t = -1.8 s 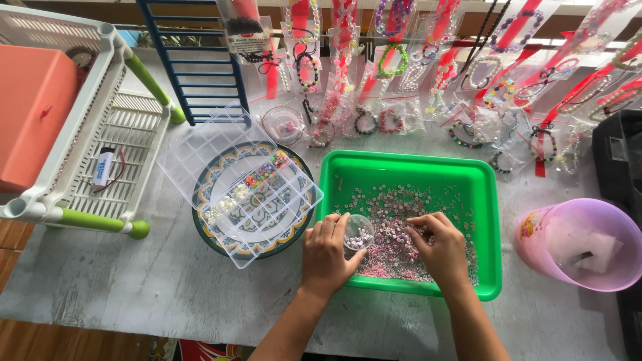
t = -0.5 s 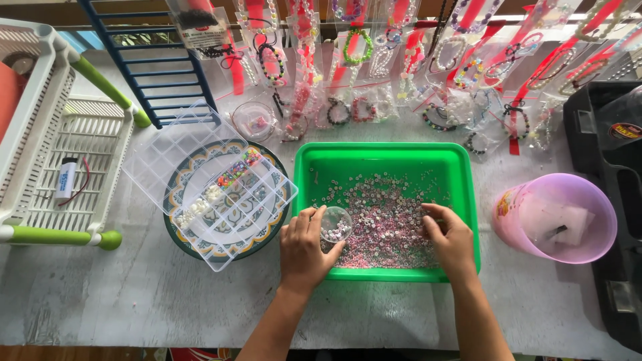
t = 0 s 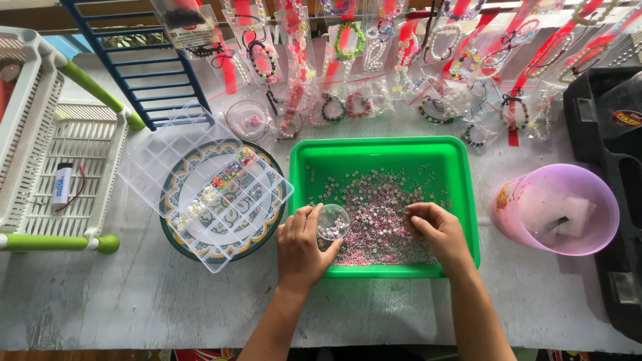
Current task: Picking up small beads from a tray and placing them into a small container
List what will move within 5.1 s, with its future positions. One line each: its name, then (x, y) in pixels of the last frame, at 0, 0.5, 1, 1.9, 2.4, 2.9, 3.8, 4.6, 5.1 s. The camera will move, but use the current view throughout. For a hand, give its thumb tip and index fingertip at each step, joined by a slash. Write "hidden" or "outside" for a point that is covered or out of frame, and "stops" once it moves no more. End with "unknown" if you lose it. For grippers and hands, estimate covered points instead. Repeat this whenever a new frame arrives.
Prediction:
black tweezers: (412, 214) (401, 233) (404, 233) (399, 231) (367, 221) (397, 233) (413, 223) (407, 205) (422, 215)
right hand: (413, 219)/(408, 208) (400, 235)/(395, 229) (401, 241)/(395, 229) (397, 238)/(396, 234) (361, 228)/(358, 218) (391, 236)/(386, 223) (401, 225)/(404, 222) (397, 210)/(386, 208) (414, 216)/(399, 220)

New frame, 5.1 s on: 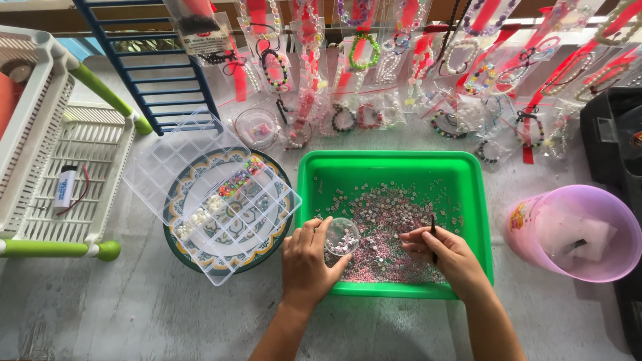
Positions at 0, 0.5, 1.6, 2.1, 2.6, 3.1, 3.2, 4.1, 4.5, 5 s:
black tweezers: (433, 233) (449, 234) (430, 237) (428, 234) (377, 239) (433, 238) (450, 237) (427, 238) (399, 258) (388, 259)
right hand: (425, 233)/(409, 237) (439, 239)/(425, 241) (420, 241)/(430, 238) (419, 242)/(431, 243) (373, 244)/(378, 236) (429, 246)/(427, 234) (446, 244)/(442, 231) (430, 246)/(427, 238) (403, 265)/(402, 263) (392, 264)/(390, 261)

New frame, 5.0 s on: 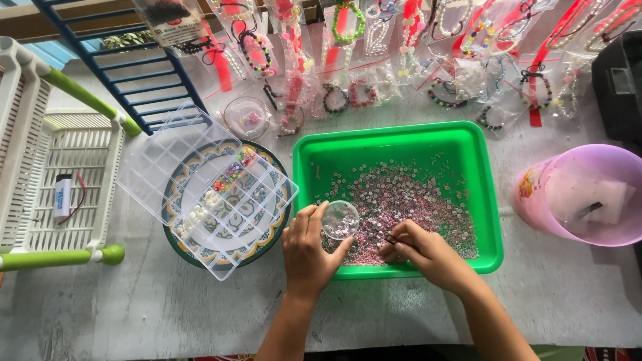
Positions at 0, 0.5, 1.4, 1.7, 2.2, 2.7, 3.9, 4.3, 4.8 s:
small clear round container: (340, 220) (332, 216) (280, 232) (282, 233) (275, 239) (306, 243) (324, 246) (323, 247) (314, 242)
black tweezers: (391, 240) (374, 241) (359, 218) (358, 216) (363, 213) (364, 216) (384, 207) (359, 213) (368, 206)
left hand: (351, 238)/(326, 204) (347, 236)/(317, 200) (297, 248)/(260, 218) (298, 250)/(262, 220) (291, 255)/(255, 224) (321, 262)/(289, 225) (337, 267)/(309, 229) (336, 266)/(310, 228) (329, 260)/(297, 226)
right hand: (396, 245)/(394, 242) (375, 241)/(368, 236) (365, 215)/(362, 214) (363, 213)/(359, 211) (361, 212)/(355, 212) (361, 220)/(363, 221) (381, 210)/(382, 206) (357, 215)/(358, 216) (365, 208)/(356, 201)

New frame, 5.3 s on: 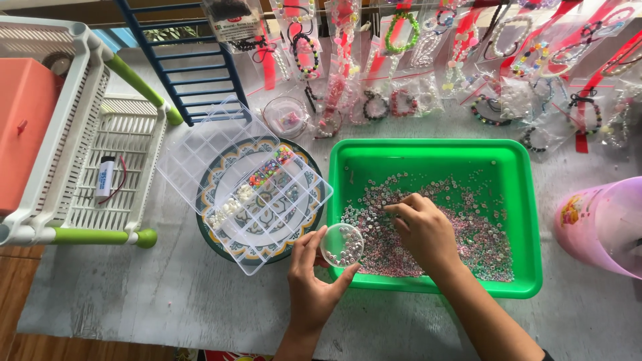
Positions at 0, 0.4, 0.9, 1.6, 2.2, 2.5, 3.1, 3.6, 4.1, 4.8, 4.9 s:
small clear round container: (342, 246) (341, 245) (340, 245) (337, 247) (322, 241) (322, 241) (355, 246) (370, 239) stops
black tweezers: (394, 215) (393, 223) (393, 224) (405, 207) (414, 224) (487, 229) (490, 249) (475, 237) (440, 232) (470, 249) (462, 252)
left hand: (355, 264)/(326, 228) (355, 265)/(324, 229) (355, 265)/(324, 229) (350, 266)/(320, 232) (336, 258)/(300, 226) (337, 258)/(301, 226) (365, 266)/(338, 228) (383, 259)/(357, 222) stops
right hand: (394, 219)/(387, 210) (387, 228)/(385, 220) (389, 227)/(385, 221) (395, 210)/(390, 201) (415, 231)/(403, 219) (481, 233)/(482, 228) (479, 246)/(480, 247) (469, 241)/(464, 227) (438, 240)/(434, 226) (469, 254)/(468, 247) (462, 255)/(461, 246)

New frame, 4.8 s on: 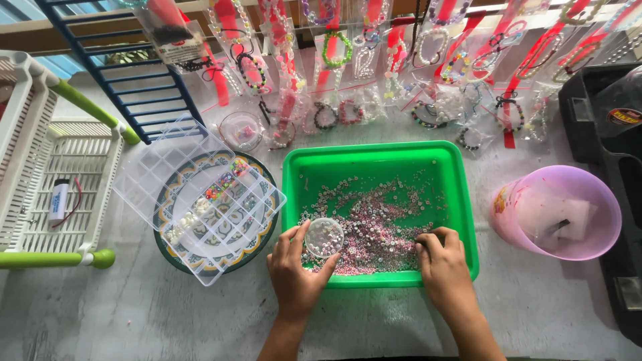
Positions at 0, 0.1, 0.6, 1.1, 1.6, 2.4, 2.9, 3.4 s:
black tweezers: (419, 243) (412, 246) (430, 236) (430, 244) (415, 233) (418, 212) (436, 206) (383, 248)
right hand: (419, 247)/(418, 241) (411, 248)/(412, 241) (427, 245)/(426, 244) (427, 249)/(420, 263) (408, 238)/(398, 249) (412, 213)/(402, 227) (432, 207)/(421, 215) (379, 238)/(377, 259)

